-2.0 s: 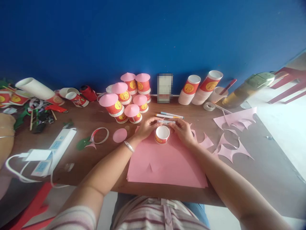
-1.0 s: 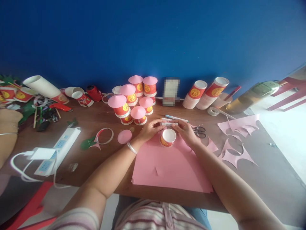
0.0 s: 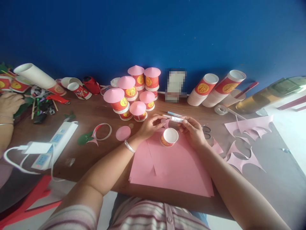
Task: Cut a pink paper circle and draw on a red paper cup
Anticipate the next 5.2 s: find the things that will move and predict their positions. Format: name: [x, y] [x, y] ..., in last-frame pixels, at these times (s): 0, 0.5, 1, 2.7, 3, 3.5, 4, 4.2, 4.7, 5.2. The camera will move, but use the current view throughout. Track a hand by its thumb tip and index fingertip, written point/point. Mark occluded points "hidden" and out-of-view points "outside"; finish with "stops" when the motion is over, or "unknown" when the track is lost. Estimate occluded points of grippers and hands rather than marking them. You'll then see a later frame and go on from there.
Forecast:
red paper cup: [170, 137] [170, 137] [170, 137] [165, 126] [166, 128] [162, 127] [166, 136] stops
white glue stick: [176, 119] [171, 123] [175, 127] [177, 124] [177, 124] [177, 124] [177, 124] [177, 124] [177, 123] [175, 124]
white marker with orange end: [167, 117] [167, 117] [167, 117] [167, 117] [167, 117] [181, 121] [175, 119] stops
left hand: [166, 123]/[167, 119] [167, 126]/[169, 121] [167, 124]/[168, 119] [166, 130]/[168, 121] [167, 137]/[167, 125] [164, 132]/[167, 121] [170, 150]/[176, 128] [170, 150]/[175, 130] [163, 140]/[170, 125] [163, 127]/[162, 123]
right hand: [183, 120]/[180, 121] [176, 124]/[173, 122] [176, 128]/[172, 126] [205, 133]/[198, 128] [203, 130]/[198, 127] [192, 126]/[188, 125] [184, 121]/[183, 124] [186, 122]/[183, 125] [184, 122]/[184, 123] [180, 125]/[178, 124]

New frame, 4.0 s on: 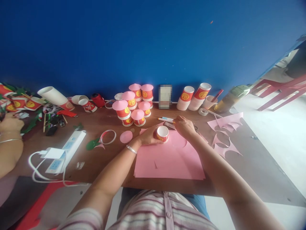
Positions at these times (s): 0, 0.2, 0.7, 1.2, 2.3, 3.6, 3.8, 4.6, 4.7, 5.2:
white marker with orange end: [167, 120] [167, 120] [167, 120] [167, 120] [167, 121] [186, 118] [188, 124] [195, 131] [187, 132] [174, 133]
orange marker cap: hidden hidden hidden hidden hidden [173, 117] [169, 125] [156, 125] [157, 126] hidden
left hand: [166, 143]/[169, 127] [165, 143]/[168, 129] [159, 135]/[164, 125] [159, 127]/[158, 125] [157, 124]/[151, 131] [154, 124]/[149, 130] [163, 137]/[160, 129] [155, 128]/[156, 129] [156, 128]/[157, 130] [154, 133]/[159, 125]
right hand: [176, 123]/[175, 126] [177, 123]/[176, 126] [176, 123]/[176, 125] [173, 126]/[171, 125] [174, 122]/[174, 125] [176, 116]/[177, 118] [174, 123]/[174, 125] [184, 124]/[183, 124] [179, 127]/[178, 126] [166, 139]/[168, 128]

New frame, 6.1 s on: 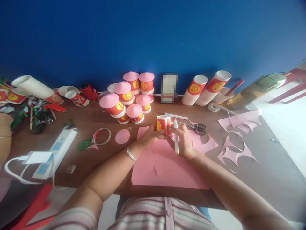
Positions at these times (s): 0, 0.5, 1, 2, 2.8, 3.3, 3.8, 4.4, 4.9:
white marker with orange end: [176, 137] [180, 133] [181, 151] [181, 148] [178, 146] [182, 147] [178, 156] [178, 152] [176, 153]
left hand: [166, 130]/[168, 128] [163, 129]/[167, 123] [159, 122]/[165, 122] [161, 122]/[163, 123] [157, 119]/[160, 123] [159, 119]/[162, 120] stops
right hand: [166, 137]/[169, 130] [168, 134]/[174, 125] [171, 146]/[163, 138] [168, 140]/[168, 139] [168, 139]/[166, 133] [169, 139]/[168, 137] [165, 148]/[162, 144] [167, 141]/[165, 139] [165, 146]/[162, 141]

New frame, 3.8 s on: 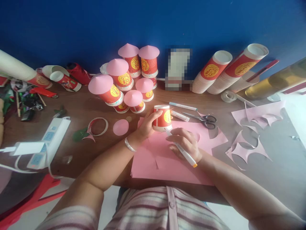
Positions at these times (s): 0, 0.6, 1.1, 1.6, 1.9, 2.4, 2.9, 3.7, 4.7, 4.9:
left hand: [161, 109]/[170, 111] [160, 111]/[167, 111] [163, 111]/[168, 110] [164, 111]/[167, 110] [166, 112]/[168, 111] [167, 112]/[168, 111] stops
right hand: [169, 144]/[167, 140] [172, 136]/[170, 134] [169, 142]/[166, 136] [172, 140]/[172, 139] [170, 138]/[170, 140] [171, 136]/[171, 139] [172, 135]/[171, 139] [172, 136]/[170, 140] stops

